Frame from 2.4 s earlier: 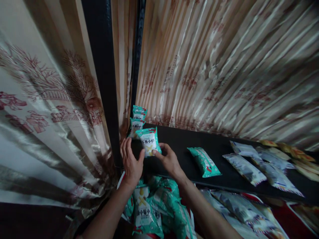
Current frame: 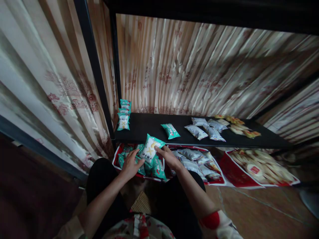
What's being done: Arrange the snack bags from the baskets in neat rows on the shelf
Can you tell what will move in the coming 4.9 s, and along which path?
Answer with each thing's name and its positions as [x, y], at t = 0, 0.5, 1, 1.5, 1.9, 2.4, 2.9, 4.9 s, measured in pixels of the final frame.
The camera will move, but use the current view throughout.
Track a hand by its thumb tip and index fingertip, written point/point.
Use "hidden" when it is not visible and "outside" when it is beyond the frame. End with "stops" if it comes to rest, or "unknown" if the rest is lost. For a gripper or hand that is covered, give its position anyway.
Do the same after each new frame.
teal snack bag: [151, 149] [135, 150] [132, 149] [130, 128] [124, 125] [123, 125] [121, 125] [120, 126]
left hand: [142, 159]/[140, 150] [129, 156]/[129, 149] [125, 146]/[134, 143] [125, 142]/[129, 133] [122, 139]/[124, 130] [122, 139]/[121, 128] unknown
right hand: [155, 146]/[154, 146] [143, 146]/[147, 135] [134, 152]/[130, 142] [129, 131]/[129, 128] [124, 127]/[124, 124] [126, 126]/[130, 121] [124, 125]/[129, 120] [134, 112]/[131, 112]

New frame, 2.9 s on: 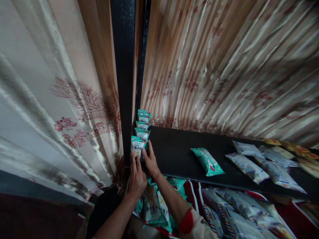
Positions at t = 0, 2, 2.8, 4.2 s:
teal snack bag: [155, 206] [155, 206] [153, 204] [169, 159]
right hand: [143, 150]/[149, 141] [155, 131]/[150, 128] [165, 223]/[163, 208] [179, 170]/[172, 161]

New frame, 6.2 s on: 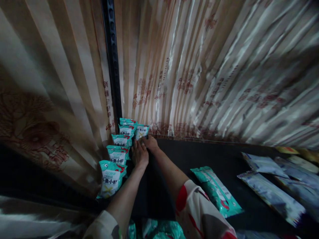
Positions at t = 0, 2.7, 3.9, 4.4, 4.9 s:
teal snack bag: [217, 191] [151, 172] [139, 140] stops
left hand: [142, 145]/[139, 141] [152, 190]/[145, 176] [140, 156]/[137, 147] [142, 160]/[138, 151] outside/[154, 238]
right hand: [143, 138]/[144, 137] [168, 180]/[165, 158] [141, 149]/[143, 143] [144, 152]/[147, 146] [168, 228]/[162, 221]

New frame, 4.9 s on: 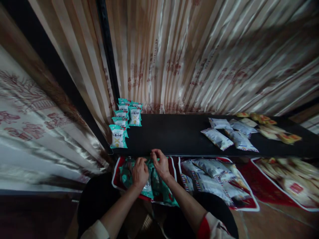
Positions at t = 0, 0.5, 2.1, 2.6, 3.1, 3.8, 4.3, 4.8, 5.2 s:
teal snack bag: hidden [144, 167] [146, 147] [139, 120] [133, 119] [133, 119] stops
teal snack bag: [147, 188] [147, 188] [147, 188] [147, 188] [147, 188] [147, 188] [147, 188] [144, 182] [139, 186]
left hand: [143, 164]/[147, 160] [142, 168]/[142, 162] [140, 156]/[139, 150] [139, 134]/[135, 125] [134, 135]/[133, 127] [134, 137]/[133, 126] [140, 170]/[144, 165] [135, 196]/[142, 186] [135, 192]/[144, 195]
right hand: [153, 153]/[151, 152] [149, 171]/[144, 162] [150, 149]/[148, 146] [140, 126]/[141, 124] [136, 125]/[137, 122] [134, 126]/[135, 120] [148, 152]/[146, 149] unknown

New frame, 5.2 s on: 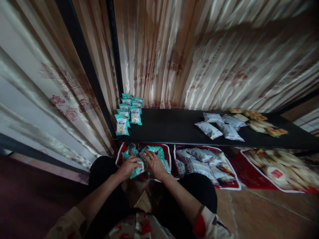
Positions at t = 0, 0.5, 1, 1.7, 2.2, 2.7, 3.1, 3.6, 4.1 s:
teal snack bag: [139, 166] [140, 162] [144, 138] [136, 121] stops
teal snack bag: [163, 171] [163, 171] [163, 171] [163, 171] [163, 171] [163, 171] [157, 167] [159, 171] [158, 166]
left hand: [136, 166]/[143, 169] [138, 150]/[144, 145] [137, 142]/[134, 132] [136, 137]/[135, 127] [135, 138]/[134, 127] [136, 139]/[138, 131] [148, 171]/[153, 169] [150, 167]/[151, 157] [149, 162]/[150, 158]
right hand: [146, 170]/[142, 155] [142, 164]/[143, 158] [143, 140]/[146, 139] [136, 124]/[139, 123] [136, 122]/[138, 119] [142, 129]/[143, 125] [158, 163]/[159, 157] [162, 167]/[160, 162] [164, 150]/[157, 158]

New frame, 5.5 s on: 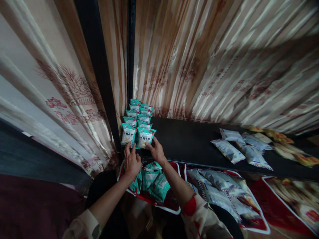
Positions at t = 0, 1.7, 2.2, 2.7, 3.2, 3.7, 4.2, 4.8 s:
teal snack bag: [159, 187] [159, 187] [159, 187] [159, 187] [159, 187] [162, 185] [161, 188] [169, 183]
left hand: [136, 155]/[137, 144] [137, 157]/[140, 147] [141, 156]/[144, 146] [142, 156]/[147, 148] [143, 159]/[149, 153] [160, 199]/[159, 183] [162, 186]/[161, 181] [171, 185]/[166, 178]

